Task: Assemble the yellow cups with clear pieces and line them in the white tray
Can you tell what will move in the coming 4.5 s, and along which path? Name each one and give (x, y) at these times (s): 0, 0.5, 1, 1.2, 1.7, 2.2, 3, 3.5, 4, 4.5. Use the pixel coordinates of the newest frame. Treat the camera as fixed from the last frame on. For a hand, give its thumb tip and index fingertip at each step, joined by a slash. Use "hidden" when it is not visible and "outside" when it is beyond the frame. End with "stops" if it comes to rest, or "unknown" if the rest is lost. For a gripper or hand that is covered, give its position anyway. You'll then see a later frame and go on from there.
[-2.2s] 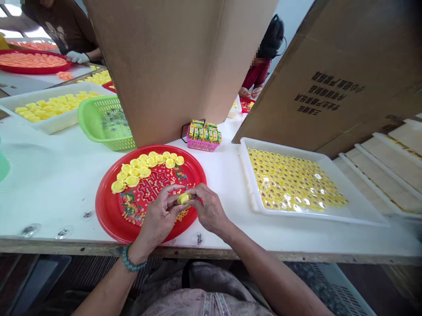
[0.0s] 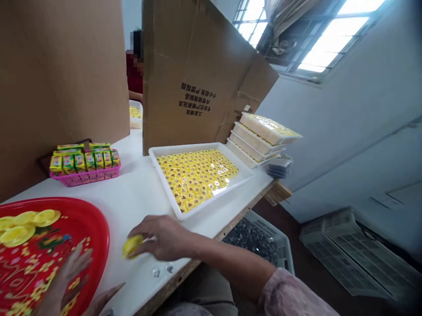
yellow plastic cup: (133, 246) (193, 203) (220, 184) hidden hidden hidden hidden hidden hidden hidden
clear printed disc: (169, 269) (169, 269) (169, 269) (169, 269) (166, 262) (168, 260) (33, 292) (25, 298) (16, 302) hidden

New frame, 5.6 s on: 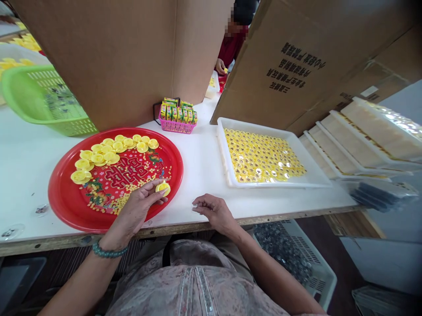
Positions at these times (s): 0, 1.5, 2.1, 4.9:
yellow plastic cup: (163, 189) (164, 191) (165, 192) (226, 181)
clear printed disc: (195, 207) (184, 194) (183, 190) hidden
right hand: (193, 209)/(193, 206) (184, 194)/(184, 186) (186, 193)/(182, 186) (229, 179)/(224, 179)

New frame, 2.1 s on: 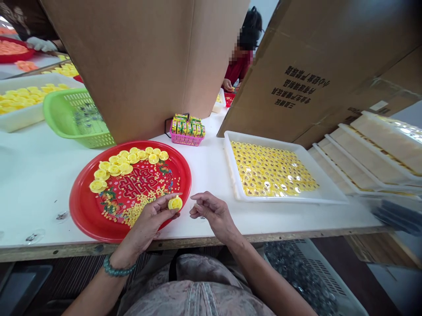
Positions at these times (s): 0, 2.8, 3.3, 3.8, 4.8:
yellow plastic cup: (175, 204) (235, 195) (294, 192) (300, 187) hidden
right hand: (197, 205)/(192, 199) (239, 193)/(233, 192) (294, 191)/(296, 193) (296, 186)/(294, 187) (225, 225)/(222, 225)

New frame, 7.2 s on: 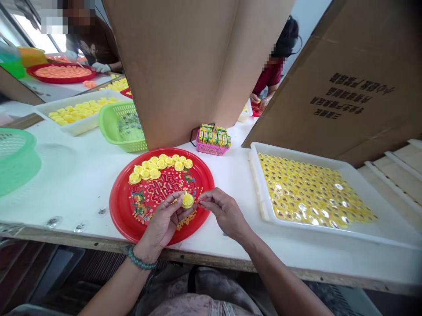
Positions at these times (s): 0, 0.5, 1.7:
yellow plastic cup: (187, 201) (196, 205) (202, 210)
left hand: (183, 198)/(183, 193) (201, 210)/(198, 199) (207, 212)/(201, 205)
right hand: (203, 202)/(198, 201) (204, 210)/(201, 206) (209, 221)/(205, 205)

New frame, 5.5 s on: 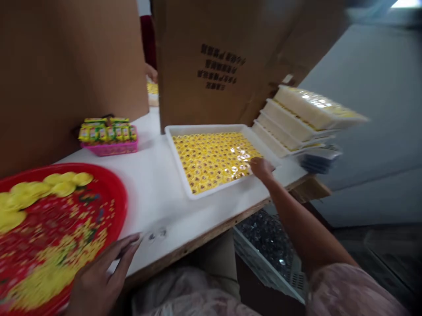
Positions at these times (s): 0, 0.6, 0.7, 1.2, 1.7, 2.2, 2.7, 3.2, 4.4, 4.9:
yellow plastic cup: (9, 220) (9, 220) (9, 220) outside (75, 216) (112, 220) (122, 221) (118, 222) (146, 223) (149, 224)
clear printed disc: (162, 233) (162, 233) (163, 228) (161, 226) (166, 228) (135, 230) (111, 230) (117, 233) (126, 232) (131, 239)

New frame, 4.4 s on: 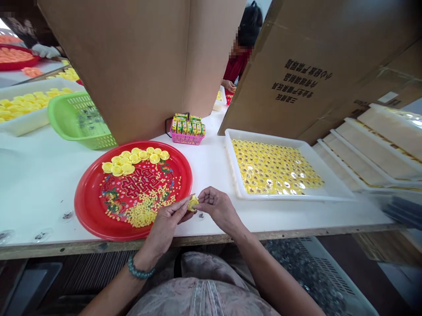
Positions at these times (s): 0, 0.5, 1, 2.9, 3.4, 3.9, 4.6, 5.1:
yellow plastic cup: (193, 204) (198, 205) (201, 206) (274, 192) (322, 185) (326, 175) hidden hidden
yellow plastic cup: (108, 167) (108, 167) (108, 167) hidden hidden hidden (118, 166) (134, 171)
left hand: (190, 204)/(193, 196) (198, 210)/(198, 201) (197, 207)/(199, 198) unknown
right hand: (193, 206)/(199, 201) (196, 207)/(200, 209) (201, 214)/(200, 201) (264, 194)/(263, 192) (315, 181)/(318, 181) (316, 174)/(316, 176) (216, 215)/(201, 208) (203, 220)/(197, 218)

